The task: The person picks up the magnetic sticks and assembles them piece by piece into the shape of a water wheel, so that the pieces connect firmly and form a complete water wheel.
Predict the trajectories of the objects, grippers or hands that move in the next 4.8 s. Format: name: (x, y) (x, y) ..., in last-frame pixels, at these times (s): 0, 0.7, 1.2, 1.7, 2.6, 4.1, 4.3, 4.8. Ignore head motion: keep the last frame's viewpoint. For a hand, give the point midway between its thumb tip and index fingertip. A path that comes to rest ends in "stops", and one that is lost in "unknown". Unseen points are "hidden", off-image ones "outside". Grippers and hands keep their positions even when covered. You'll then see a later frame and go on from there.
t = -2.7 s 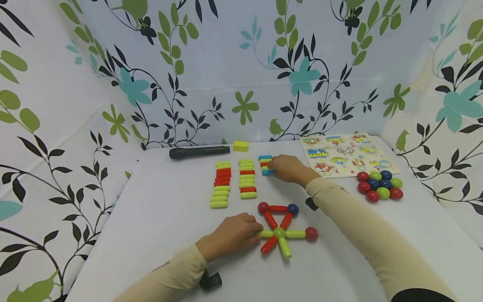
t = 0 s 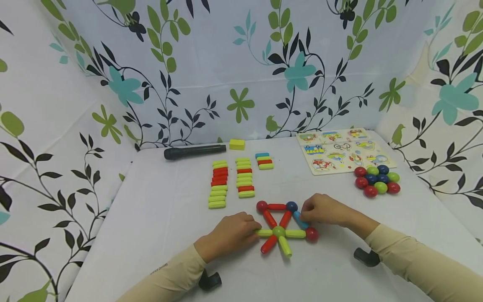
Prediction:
red magnetic ball: (361, 182) (361, 182) (360, 182) (359, 182) (294, 268) (298, 265) stops
right hand: (296, 219) (296, 219) (338, 183) (352, 179) (287, 271) (267, 172) (261, 170) (262, 169)

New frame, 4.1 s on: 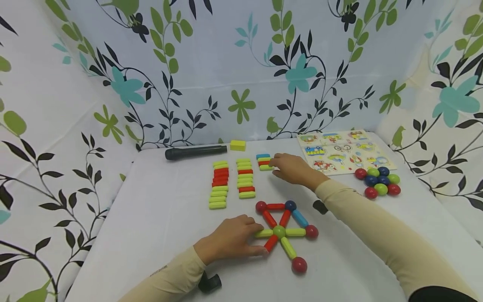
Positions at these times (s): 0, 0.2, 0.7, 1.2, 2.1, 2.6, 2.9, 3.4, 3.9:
red magnetic ball: (300, 265) (300, 265) (300, 265) (300, 265) (299, 266) (303, 261) (306, 259) (310, 255) (309, 257)
lime green magnetic stick: (266, 168) (263, 168) (264, 167) (268, 175) (302, 250) (304, 246) (305, 244) (308, 238) (309, 240)
right hand: (268, 172) (262, 171) (263, 170) (267, 178) (299, 254) (302, 250) (304, 248) stops

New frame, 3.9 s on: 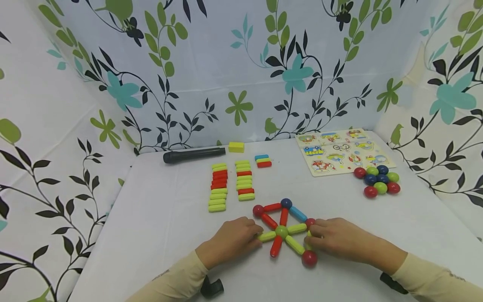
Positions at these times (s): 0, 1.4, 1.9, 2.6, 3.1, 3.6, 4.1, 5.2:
blue magnetic stick: (298, 215) (309, 231) (296, 253) (284, 258) stops
red magnetic ball: (309, 258) (285, 269) (252, 238) (248, 228) stops
lime green magnetic stick: (309, 241) (300, 259) (267, 252) (256, 244) stops
red magnetic ball: (370, 192) (370, 192) (370, 192) hidden hidden (293, 195) (288, 200) (287, 202)
left hand: (258, 238) (266, 248) (255, 239) (249, 228) stops
right hand: (307, 248) (301, 220) (303, 248) (360, 196) (357, 197) (288, 198) (282, 203) (262, 167)

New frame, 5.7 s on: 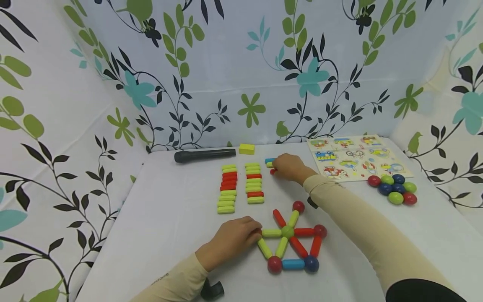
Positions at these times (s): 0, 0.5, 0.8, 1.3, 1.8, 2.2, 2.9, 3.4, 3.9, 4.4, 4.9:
red magnetic stick: (274, 172) (300, 188) (311, 210) (310, 219) stops
red magnetic ball: (374, 181) (374, 181) (374, 181) (374, 181) (374, 181) (345, 180) (289, 179) (273, 204) (270, 209) stops
right hand: (273, 174) (292, 189) (301, 209) (302, 219) (316, 201) (360, 178) (282, 180) (264, 206) (271, 165) stops

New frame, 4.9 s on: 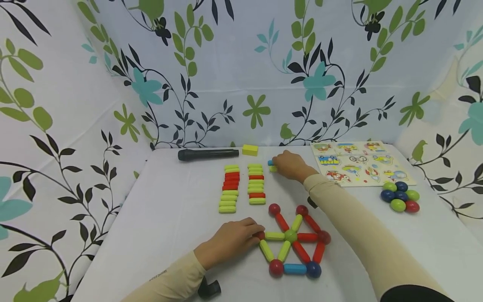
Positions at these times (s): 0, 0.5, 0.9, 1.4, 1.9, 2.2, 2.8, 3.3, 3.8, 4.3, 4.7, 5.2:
lime green magnetic stick: (273, 169) (282, 199) (285, 209) stops
blue magnetic stick: (270, 163) (270, 163) (270, 163) (270, 163) (270, 163) (270, 163) (273, 163) (272, 166) (269, 171) (260, 218) (261, 222) (262, 223)
right hand: (272, 168) (278, 199) (283, 211) (280, 207) (279, 212) (278, 211) (272, 163) (273, 166) (267, 175) (257, 219) (260, 223) (263, 225)

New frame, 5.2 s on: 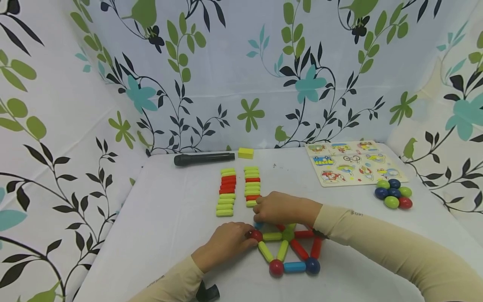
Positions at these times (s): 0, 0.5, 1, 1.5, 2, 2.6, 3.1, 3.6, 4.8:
lime green magnetic stick: (251, 204) (251, 204) (251, 204) (251, 204) (251, 204) (251, 204) (256, 203) (257, 203) (283, 212)
left hand: (251, 238) (251, 239) (252, 238) (253, 238) (256, 236) (255, 237) (252, 206) (251, 206) (278, 213)
right hand: (260, 226) (263, 228) (262, 226) (263, 207) (263, 211) (276, 207) (315, 223) (322, 228) (319, 234)

